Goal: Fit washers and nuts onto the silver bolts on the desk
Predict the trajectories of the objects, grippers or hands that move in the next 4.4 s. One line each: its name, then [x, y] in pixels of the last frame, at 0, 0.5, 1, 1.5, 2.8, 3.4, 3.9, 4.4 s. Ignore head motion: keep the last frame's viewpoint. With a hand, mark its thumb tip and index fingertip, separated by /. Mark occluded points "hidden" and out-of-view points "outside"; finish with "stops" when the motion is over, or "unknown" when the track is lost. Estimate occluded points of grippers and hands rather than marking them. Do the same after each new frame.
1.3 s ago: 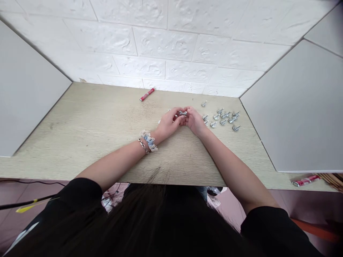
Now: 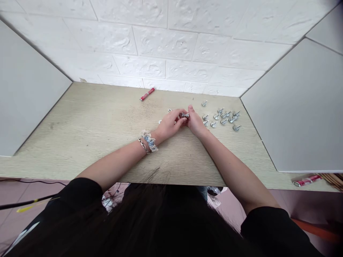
silver hex nut: [188, 116] [185, 113] [187, 114] [187, 113] [189, 117] [187, 116] [184, 113] [182, 111]
right hand: [189, 102]/[183, 118] [182, 108]/[183, 114] [188, 102]/[187, 119] [187, 105]/[184, 111] [189, 102]/[183, 115] [183, 106]/[185, 120] [184, 107]/[181, 114] [181, 109]/[183, 113]

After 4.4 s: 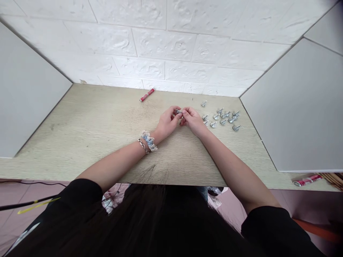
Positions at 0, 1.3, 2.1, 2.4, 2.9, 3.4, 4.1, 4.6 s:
silver hex nut: [182, 111] hidden hidden hidden hidden [176, 123] [176, 123] hidden
flat silver washer: [177, 111] [176, 110] [179, 113] [181, 115] [179, 116] [182, 119] hidden hidden
left hand: [180, 114]/[181, 110] [179, 113]/[180, 108] [183, 116]/[183, 113] [183, 117]/[186, 111] [183, 118]/[188, 118] [170, 108]/[171, 102] [179, 111]/[179, 117] [176, 107]/[176, 124]
right hand: [181, 109]/[182, 113] [175, 123]/[178, 123] [183, 108]/[185, 119] [182, 110]/[184, 120] [180, 113]/[177, 119] [177, 119]/[184, 123] [178, 115]/[176, 116] [179, 112]/[177, 115]

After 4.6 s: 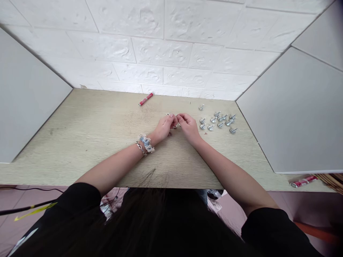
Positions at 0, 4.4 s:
left hand: [174, 111]/[174, 128] [188, 133]/[190, 119]
right hand: [177, 115]/[175, 119] [177, 119]/[187, 130]

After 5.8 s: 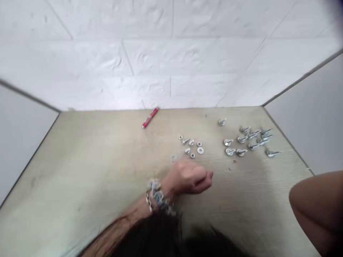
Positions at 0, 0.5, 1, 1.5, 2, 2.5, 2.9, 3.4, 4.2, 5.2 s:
silver bolt with washer and nut: [230, 151] [230, 151] [230, 151] [227, 149] [204, 151] [202, 150] [203, 153] [202, 152] [201, 150] [199, 149]
left hand: [208, 168]/[192, 180] [204, 164]/[189, 175] [206, 167]/[188, 177] [204, 161]/[189, 169] [204, 155]/[202, 144] [198, 151]/[201, 144] [201, 152]/[203, 148] [204, 155]/[202, 156] [204, 154]/[201, 150] [202, 152]/[198, 147]

